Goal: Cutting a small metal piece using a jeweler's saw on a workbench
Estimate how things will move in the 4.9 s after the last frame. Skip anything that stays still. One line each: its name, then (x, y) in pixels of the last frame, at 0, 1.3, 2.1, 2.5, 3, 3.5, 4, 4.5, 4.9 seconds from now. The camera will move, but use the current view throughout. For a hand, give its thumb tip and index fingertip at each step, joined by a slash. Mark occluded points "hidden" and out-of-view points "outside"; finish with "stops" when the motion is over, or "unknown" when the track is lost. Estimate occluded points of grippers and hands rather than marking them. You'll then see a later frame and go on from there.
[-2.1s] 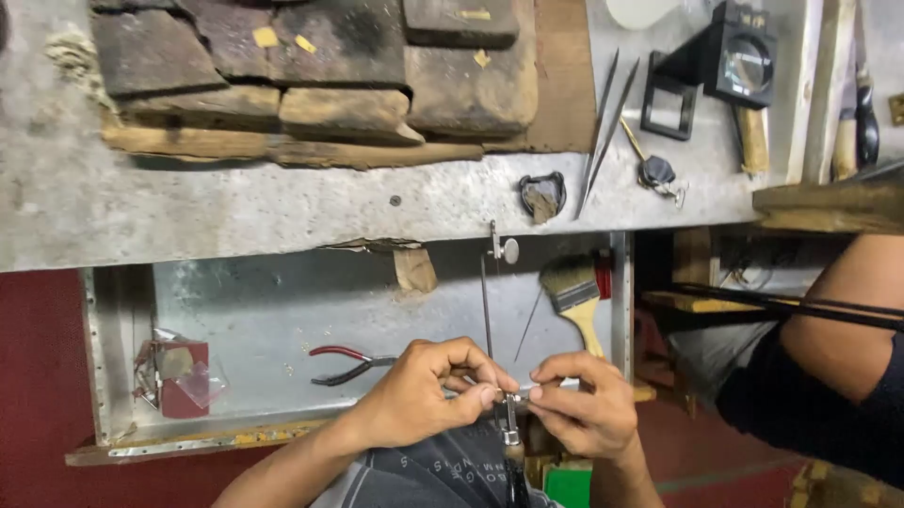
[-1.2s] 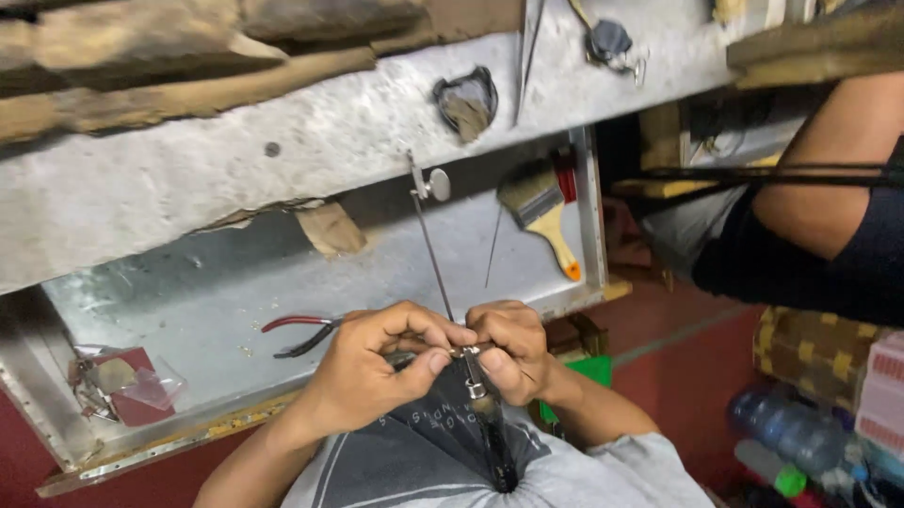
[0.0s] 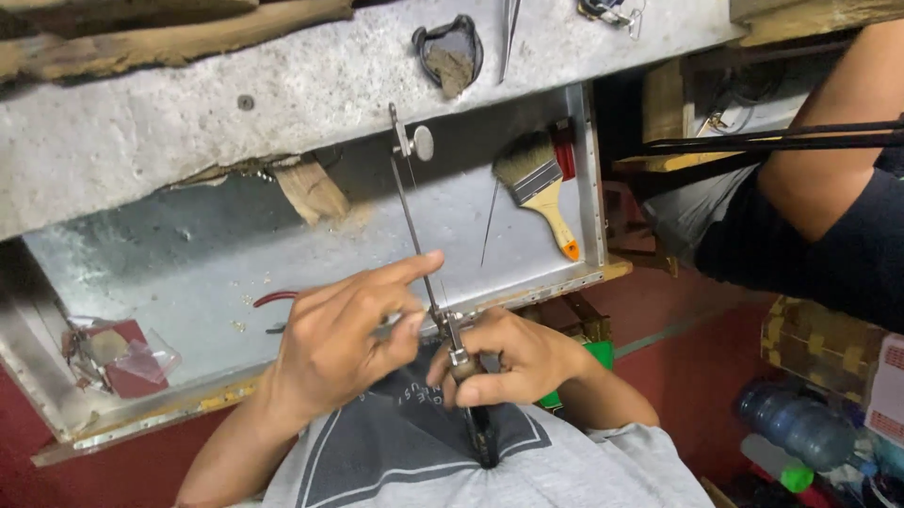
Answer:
jeweler's saw: (442, 317) (522, 190) (515, 153) (502, 130) (495, 140) (475, 180) (358, 250) (365, 210) (368, 210)
red and black handled pliers: (275, 308) (313, 310) (283, 332) (290, 322) (297, 315) (286, 326) (270, 278) (262, 272) (264, 273)
tiny gold metal piece: hidden (414, 273) (387, 271) (384, 271) (369, 274) (354, 268) (328, 251) (301, 233) (304, 233)
left hand: (419, 311)/(409, 308) (311, 327)/(304, 300) (289, 328)/(324, 311) (318, 335)/(329, 261) (307, 342)/(334, 274) (317, 331)/(333, 267) (294, 292)/(289, 232) stops
right hand: (458, 398)/(430, 382) (408, 280)/(413, 265) (377, 279)/(387, 260) (377, 283)/(390, 264) (370, 286)/(380, 264) (378, 289)/(382, 236) (350, 268)/(347, 239) (345, 245)/(362, 238) (346, 244)/(364, 238)

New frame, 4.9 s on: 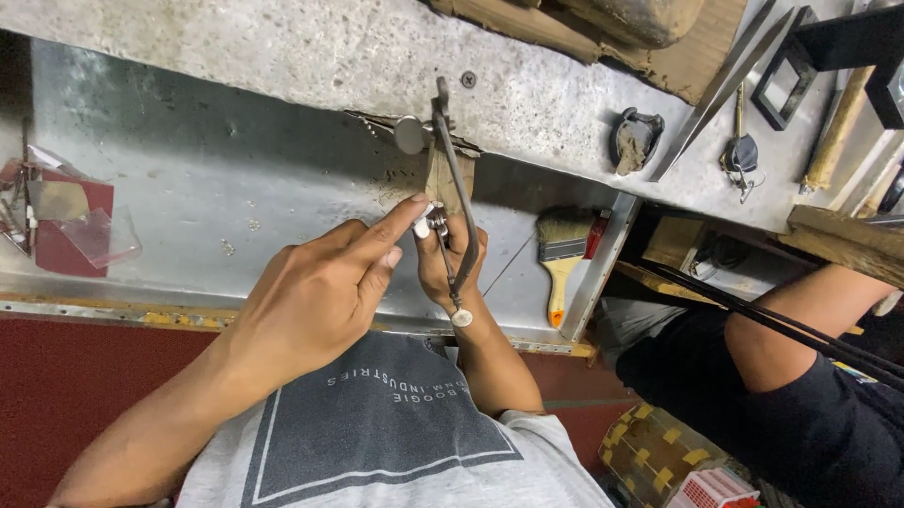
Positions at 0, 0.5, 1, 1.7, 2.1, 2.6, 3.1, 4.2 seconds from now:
jeweler's saw: (455, 205) (455, 214) (456, 210) (456, 215) (469, 219) (469, 233) (465, 231) (478, 225)
left hand: (386, 259)/(419, 199) (392, 259)/(420, 194) (380, 271)/(409, 219) (392, 269)/(417, 206) stops
right hand: (424, 226)/(430, 225) (428, 234)/(429, 234) (423, 235)/(432, 243) (423, 233)/(425, 221) (423, 232)/(427, 235) (426, 221)/(423, 232) (425, 223)/(435, 251) (422, 241)/(441, 258)

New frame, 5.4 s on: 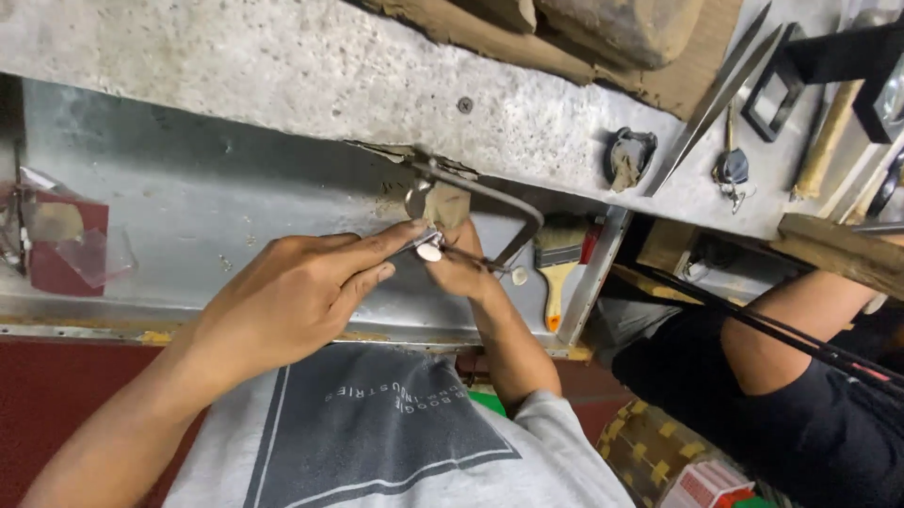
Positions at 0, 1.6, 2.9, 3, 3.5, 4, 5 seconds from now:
jeweler's saw: (480, 212) (452, 232) (437, 251) (450, 260) (449, 261) (440, 246) (442, 248)
right hand: (415, 243)/(431, 264) (447, 232)/(413, 217) (414, 225)/(420, 230) (429, 237)/(449, 270) (436, 245)/(452, 272) (426, 236)/(447, 259) (430, 242)/(451, 258)

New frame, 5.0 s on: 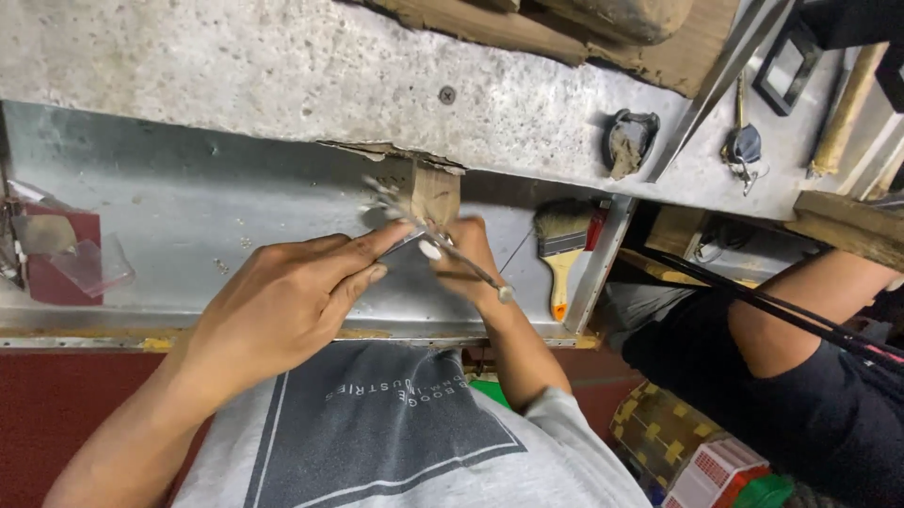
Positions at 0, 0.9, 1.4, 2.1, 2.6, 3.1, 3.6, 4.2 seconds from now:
jeweler's saw: (441, 243) (449, 255) (444, 251) (444, 257) (452, 248) (509, 329) (515, 361) (512, 362)
red and black handled pliers: (395, 247) (395, 252) (392, 252) (397, 249) (399, 256) (387, 310) (483, 292) (520, 268)
left hand: (375, 279)/(406, 223) (375, 282)/(409, 219) (373, 282)/(406, 224) (373, 281)/(409, 222) (379, 291)/(413, 225) (412, 320)/(410, 313) (515, 296)/(526, 274) (541, 267)/(551, 255)
right hand: (429, 237)/(450, 252) (427, 242)/(440, 268) (434, 239)/(439, 254) (435, 235)/(440, 256) (428, 260)/(428, 269) (474, 402)/(467, 400) (527, 423)/(462, 437) (544, 365)/(565, 377)

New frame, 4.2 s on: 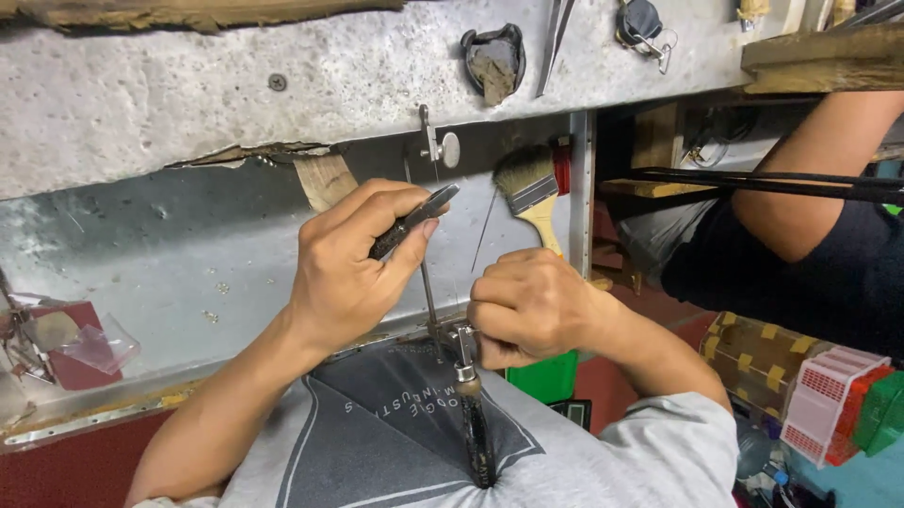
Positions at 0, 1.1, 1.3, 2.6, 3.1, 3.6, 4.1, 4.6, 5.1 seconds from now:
jeweler's saw: (449, 322) (442, 320) (433, 330) (444, 322) (440, 321) stops
red and black handled pliers: (407, 226) (397, 350) (402, 359) (407, 349) (403, 353) (405, 344) (341, 128) outside hidden
left hand: (430, 218)/(432, 203) (420, 364)/(433, 359) (429, 380)/(443, 364) (433, 369)/(445, 359) (430, 369)/(438, 360) (429, 365)/(436, 359) (282, 128)/(315, 134) (27, 116)/outside unknown
right hand: (483, 316)/(508, 321) (465, 167)/(454, 182) (467, 168)/(451, 191) (436, 224)/(434, 246) (490, 129)/(487, 137) outside (496, 215)/(491, 220) (514, 211)/(514, 209) (477, 232)/(483, 235)

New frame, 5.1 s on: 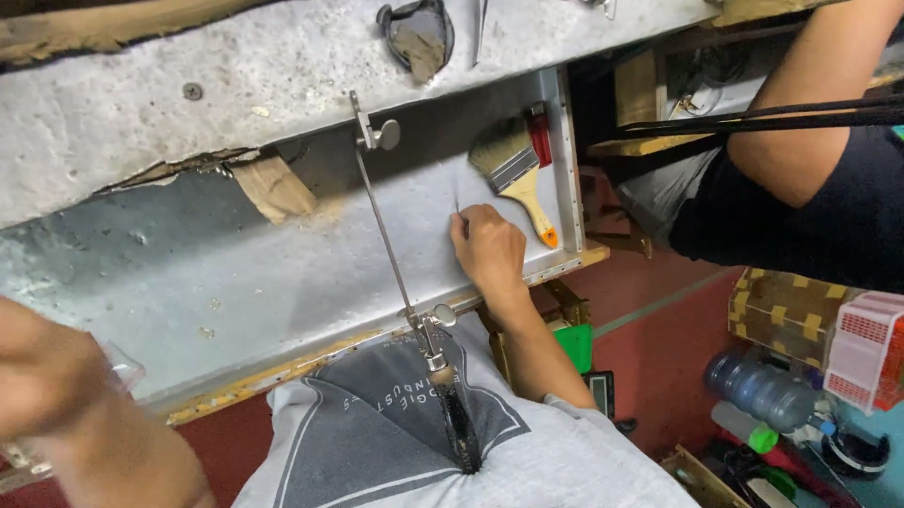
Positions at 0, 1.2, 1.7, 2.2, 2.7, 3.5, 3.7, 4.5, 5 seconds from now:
thin metal wire rod: (458, 205) (371, 256) (368, 255) (344, 290) (340, 297) (349, 294) (352, 309) (337, 277) (355, 287)
right hand: (458, 218)/(465, 220) (390, 275)/(399, 277) (400, 280)/(411, 277) (373, 233)/(373, 237) (369, 236)/(371, 242) (403, 199)/(401, 209) (431, 170)/(426, 180) (374, 238)/(373, 239) (377, 210)/(379, 219)

